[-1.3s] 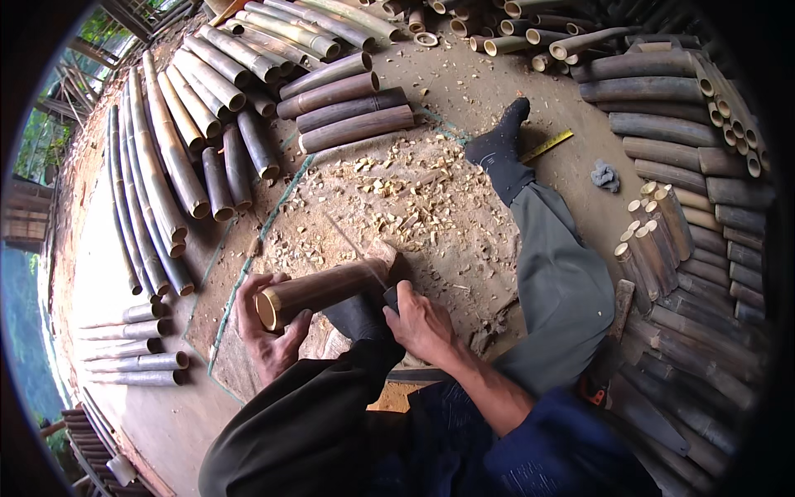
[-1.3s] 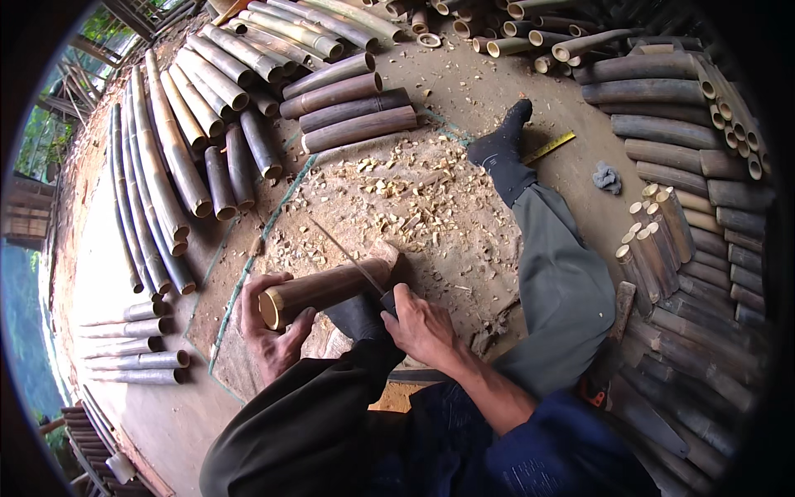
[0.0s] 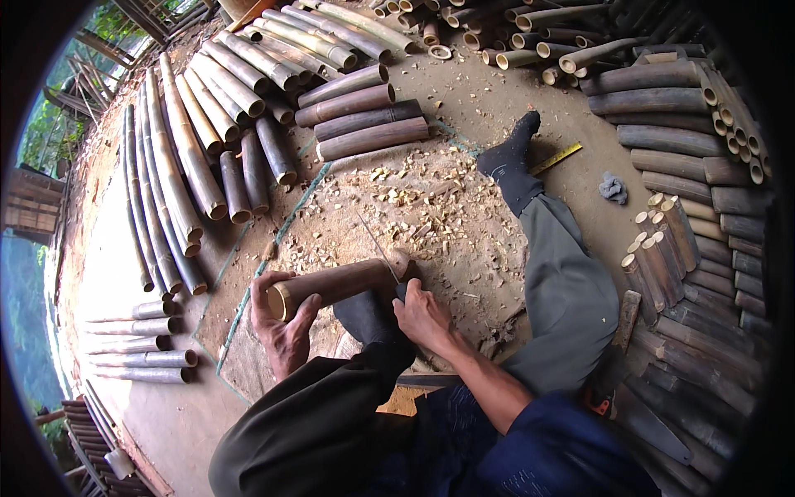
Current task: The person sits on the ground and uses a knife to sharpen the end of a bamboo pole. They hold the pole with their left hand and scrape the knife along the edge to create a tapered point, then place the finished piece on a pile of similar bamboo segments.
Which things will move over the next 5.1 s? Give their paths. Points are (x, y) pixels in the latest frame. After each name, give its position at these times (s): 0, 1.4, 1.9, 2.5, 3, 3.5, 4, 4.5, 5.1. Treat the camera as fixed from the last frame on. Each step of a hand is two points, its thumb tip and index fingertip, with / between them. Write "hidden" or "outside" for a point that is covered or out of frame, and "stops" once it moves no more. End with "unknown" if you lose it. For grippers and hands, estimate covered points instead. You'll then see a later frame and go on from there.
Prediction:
long knife with dark handle: (386, 261) (367, 273) (378, 262) (366, 274) (390, 266) (417, 257) (414, 256) (409, 265) (421, 245)
short dark brown bamboo segment: (330, 286) (332, 294) (334, 291) (334, 304) (319, 297) (248, 192) (259, 167) stops
short reddish-brown bamboo segment: (373, 139) (373, 139) (373, 139) (373, 139) (373, 139) (373, 139) (373, 139) (373, 140) (314, 253)
left hand: (316, 296)/(287, 279) (308, 315)/(277, 289) (314, 309)/(285, 287) (311, 344)/(293, 312) (307, 325)/(281, 290) (238, 237)/(256, 226) (324, 186)/(316, 185) (330, 141)/(316, 152) (288, 243)/(283, 242)
right hand: (395, 300)/(412, 292) (389, 316)/(407, 305) (390, 301)/(407, 292) (396, 312)/(412, 301) (409, 303)/(423, 295) (422, 294)/(430, 287) (417, 295)/(427, 288) (413, 298)/(423, 292) (422, 290)/(436, 280)

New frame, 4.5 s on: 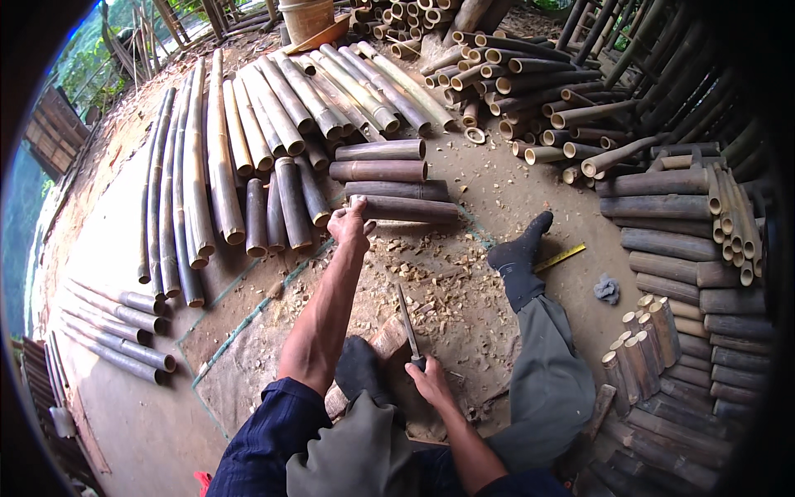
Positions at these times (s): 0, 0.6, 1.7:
long knife with dark handle: (410, 333) (427, 319) (387, 322)
short reddish-brown bamboo segment: (406, 210) (331, 306) (329, 329)
left hand: (366, 198)/(349, 204) (306, 288)/(300, 283) (298, 310)/(296, 304)
right hand: (406, 364)/(416, 360) (419, 360)/(434, 354) (395, 364)/(410, 356)

